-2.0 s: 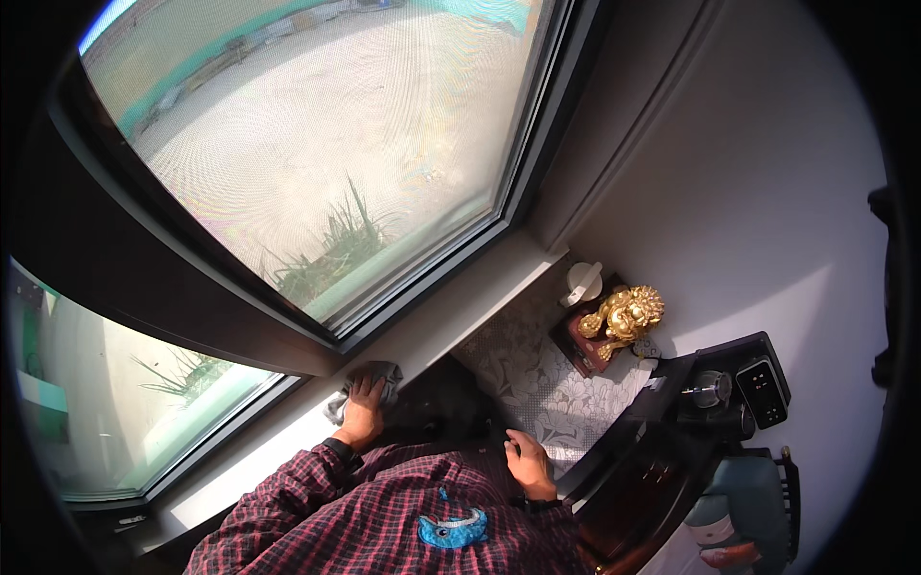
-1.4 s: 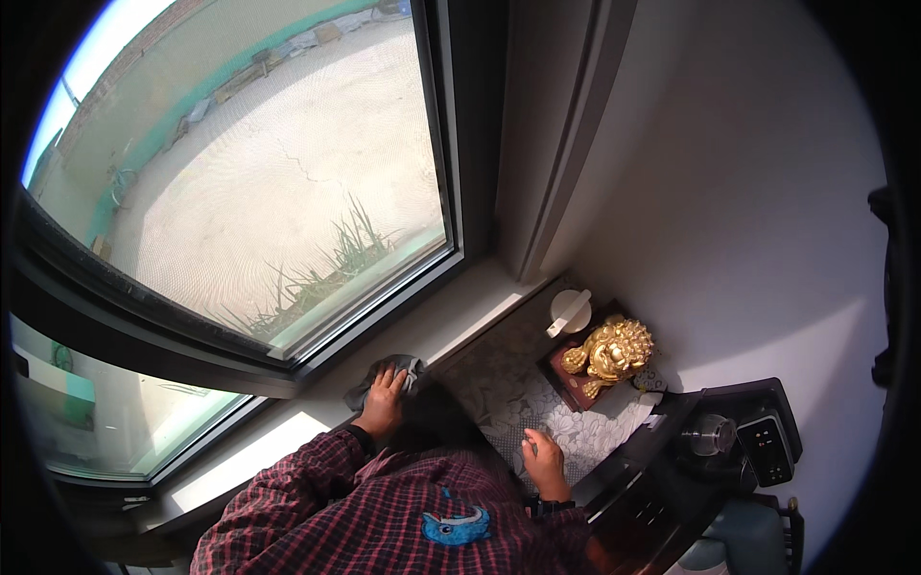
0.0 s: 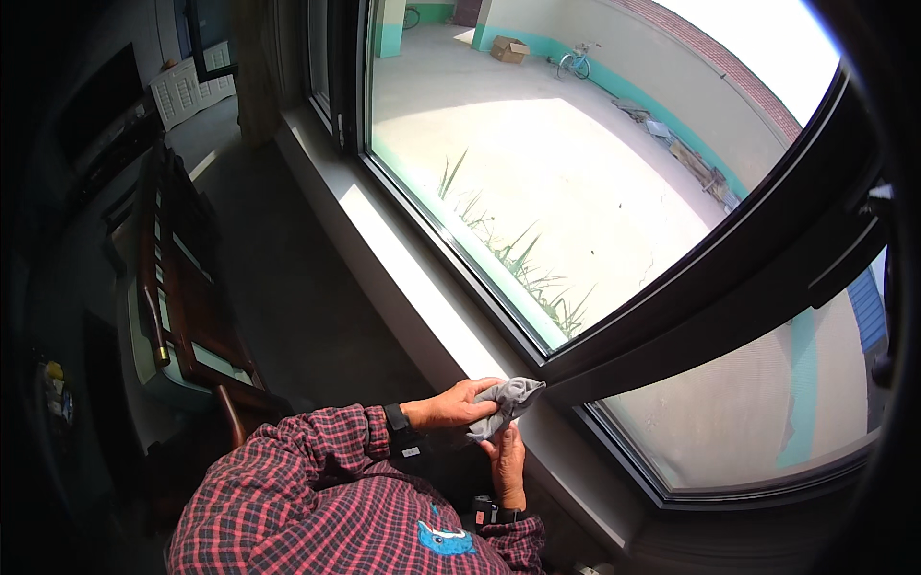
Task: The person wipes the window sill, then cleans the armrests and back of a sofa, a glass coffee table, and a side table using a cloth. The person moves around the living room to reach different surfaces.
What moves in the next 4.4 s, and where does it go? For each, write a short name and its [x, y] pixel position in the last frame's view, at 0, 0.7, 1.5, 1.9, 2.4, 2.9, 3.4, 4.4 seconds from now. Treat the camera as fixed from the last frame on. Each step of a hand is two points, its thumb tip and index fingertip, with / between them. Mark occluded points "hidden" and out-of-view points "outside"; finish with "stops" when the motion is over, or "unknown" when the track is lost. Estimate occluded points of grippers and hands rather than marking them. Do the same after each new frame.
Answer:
grey cleaning cloth: [505, 404] [468, 321] [410, 267] [401, 259] [391, 250] [359, 218] [328, 168] [305, 136]
left hand: [493, 409]/[512, 393] [326, 319]/[325, 307] [247, 323]/[247, 320] [247, 277]/[241, 274] [175, 250]/[165, 246] [224, 219]/[220, 213] [225, 197]/[223, 192] [217, 157]/[216, 155]
right hand: [510, 428]/[500, 415] [475, 343]/[476, 312] [403, 284]/[411, 258] [384, 239]/[390, 229] [389, 262]/[400, 243] [354, 227]/[368, 214] [324, 172]/[336, 167] [304, 137]/[312, 134]

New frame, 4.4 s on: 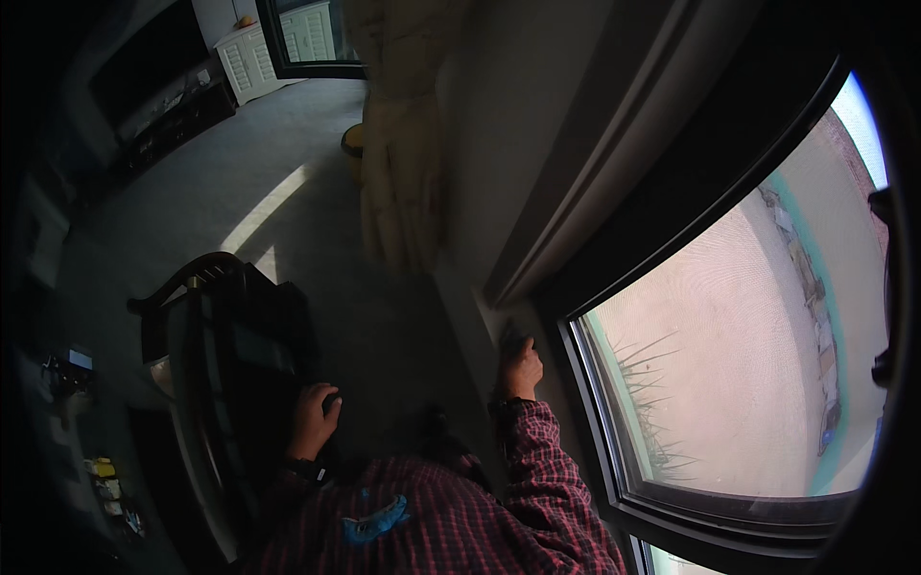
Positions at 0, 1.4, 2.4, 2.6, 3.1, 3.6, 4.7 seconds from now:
grey cleaning cloth: [511, 344] [387, 292] [266, 278] [260, 271] [245, 266] [257, 306] [249, 266]
left hand: [340, 401]/[335, 390] [341, 273]/[340, 234] [268, 285]/[260, 274] [260, 274]/[247, 268] [250, 261]/[224, 266] [263, 304]/[246, 312] [257, 259]/[241, 272]
right hand: [509, 346]/[526, 344] [381, 276]/[388, 274] [275, 267]/[279, 269] [260, 261]/[265, 257] [257, 270]/[247, 269] [244, 224]/[243, 226] [171, 298]/[165, 299]

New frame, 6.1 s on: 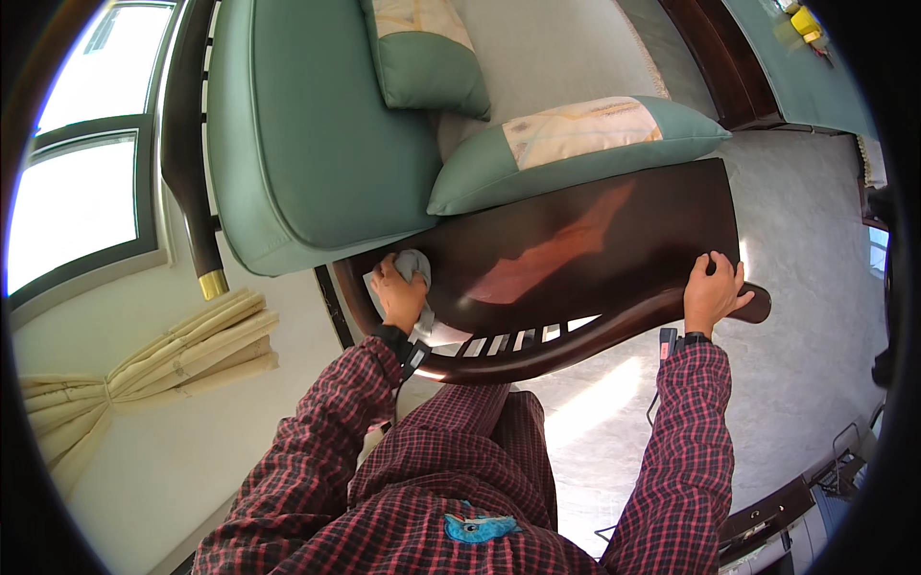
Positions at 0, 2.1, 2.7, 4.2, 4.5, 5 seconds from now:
grey cleaning cloth: [410, 277] [631, 252] [595, 259] [497, 350] [643, 291] [717, 227]
left hand: [417, 273]/[391, 251] [656, 268]/[688, 265] [585, 286]/[626, 269] [512, 345]/[497, 337] [649, 296]/[629, 284] [725, 222]/[716, 203]
right hand: [705, 259]/[714, 256] [709, 264]/[717, 252] [709, 261]/[714, 252] [744, 270]/[740, 268] [741, 273]/[739, 270] [729, 276]/[727, 273]

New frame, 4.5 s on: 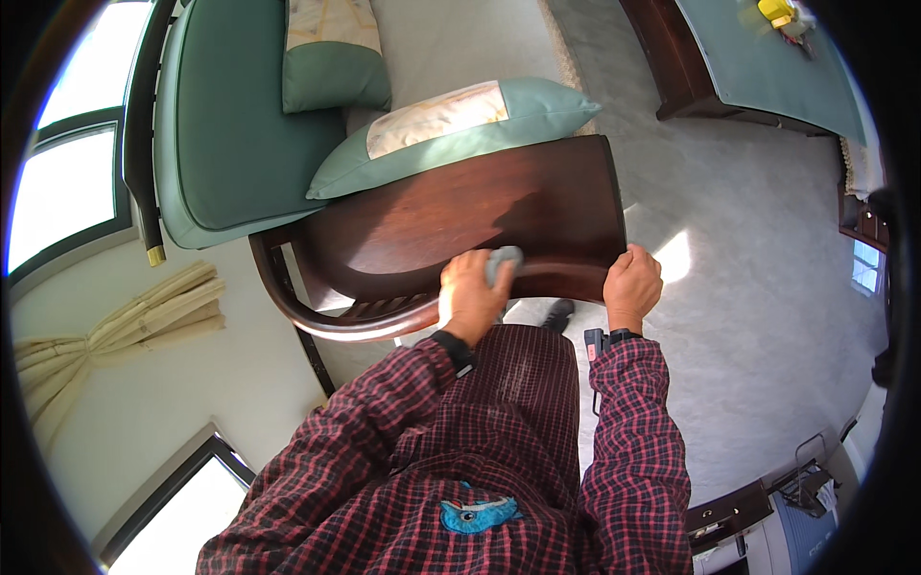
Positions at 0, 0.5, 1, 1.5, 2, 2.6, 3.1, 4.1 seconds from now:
grey cleaning cloth: [501, 264] [552, 196] [599, 268] [519, 261] [604, 284] [593, 272] [570, 206] [604, 169]
left hand: [506, 269]/[488, 258] [566, 191]/[548, 171] [619, 294]/[595, 252] [532, 266]/[520, 257] [617, 305]/[615, 282] [611, 283]/[606, 258] [582, 207]/[552, 201] [614, 189]/[592, 153]
right hand: [629, 252]/[630, 249] [609, 254]/[610, 250] [649, 280]/[646, 274] [679, 268]/[677, 259] [676, 220]/[672, 211] [668, 165]/[662, 157] [712, 136]/[706, 131] [722, 139]/[718, 130]

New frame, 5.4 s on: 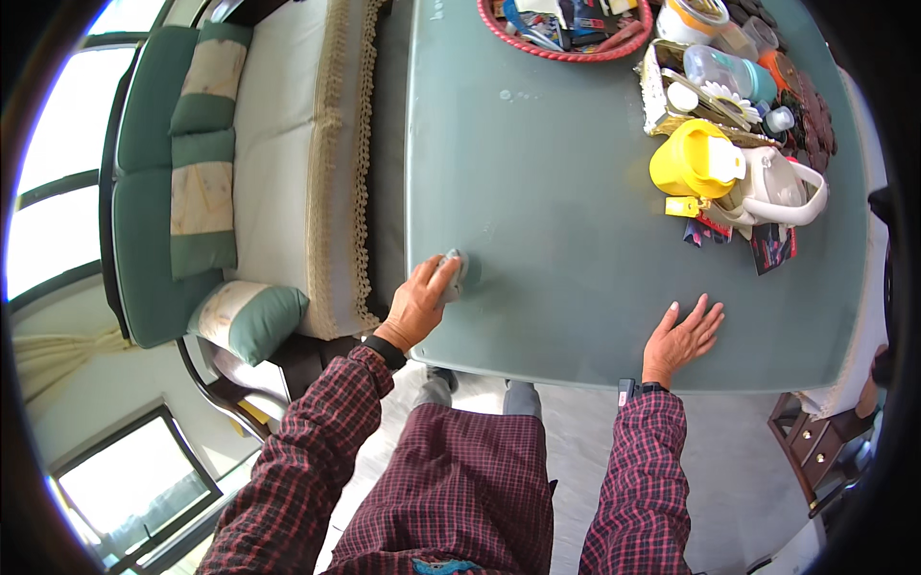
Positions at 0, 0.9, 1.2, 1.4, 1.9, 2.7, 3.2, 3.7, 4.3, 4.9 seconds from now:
grey cleaning cloth: [449, 276] [446, 105] [514, 218] [568, 118] [457, 316] [593, 223] [670, 289] [706, 350] [759, 330] [810, 321]
left hand: [439, 306]/[462, 266] [470, 119]/[448, 88] [532, 244]/[538, 195] [592, 150]/[595, 106] [475, 340]/[473, 298] [611, 245]/[610, 202] [677, 313]/[687, 272] [700, 377]/[732, 341] [754, 347]/[780, 318] [803, 343]/[822, 311]
right hand: [679, 304]/[708, 293] [671, 313]/[703, 301] [668, 313]/[701, 301] [668, 313]/[700, 301] [662, 310]/[698, 298] [767, 356]/[787, 346] [785, 342]/[802, 335] [784, 346]/[801, 339] [782, 348]/[795, 341] [833, 331]/[846, 322]

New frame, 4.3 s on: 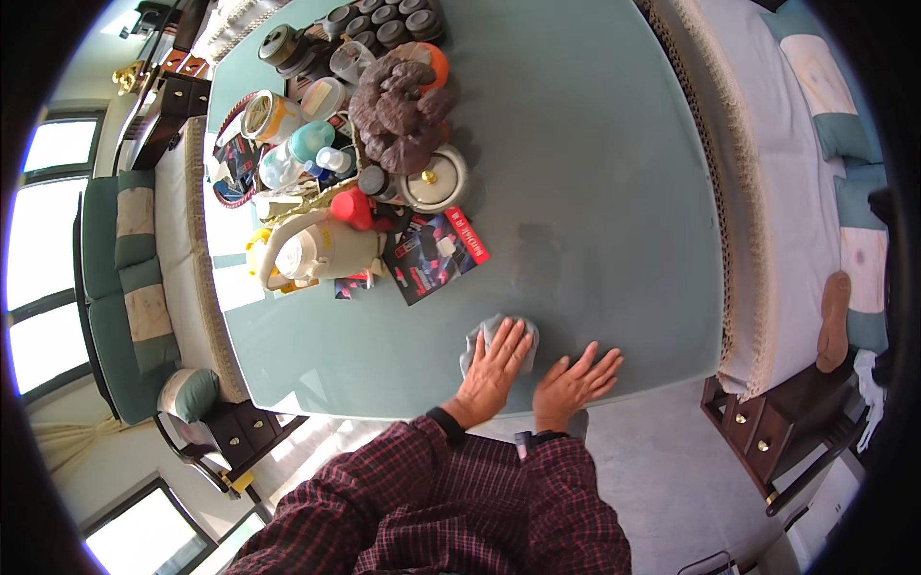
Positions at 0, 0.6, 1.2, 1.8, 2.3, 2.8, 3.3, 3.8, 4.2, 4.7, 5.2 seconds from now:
grey cleaning cloth: [499, 348] [612, 313] [636, 331] [679, 348] [532, 425] [685, 503] [795, 438] [795, 418] [825, 398] [839, 389] [787, 447]
left hand: [505, 366]/[531, 327] [610, 341]/[636, 293] [637, 356]/[659, 317] [678, 372]/[703, 336] [532, 439]/[534, 412] [675, 512]/[695, 494] [784, 447]/[804, 435] [786, 441]/[805, 420] [814, 422]/[829, 410] [836, 417]/[844, 410] [781, 462]/[787, 466]
right hand: [567, 357]/[595, 342] [690, 305]/[716, 285] [700, 316]/[710, 292] [731, 372]/[733, 356] [680, 466]/[686, 451] [770, 500]/[782, 490] [826, 454]/[830, 447] [831, 432]/[837, 431] [829, 437]/[834, 436] stops

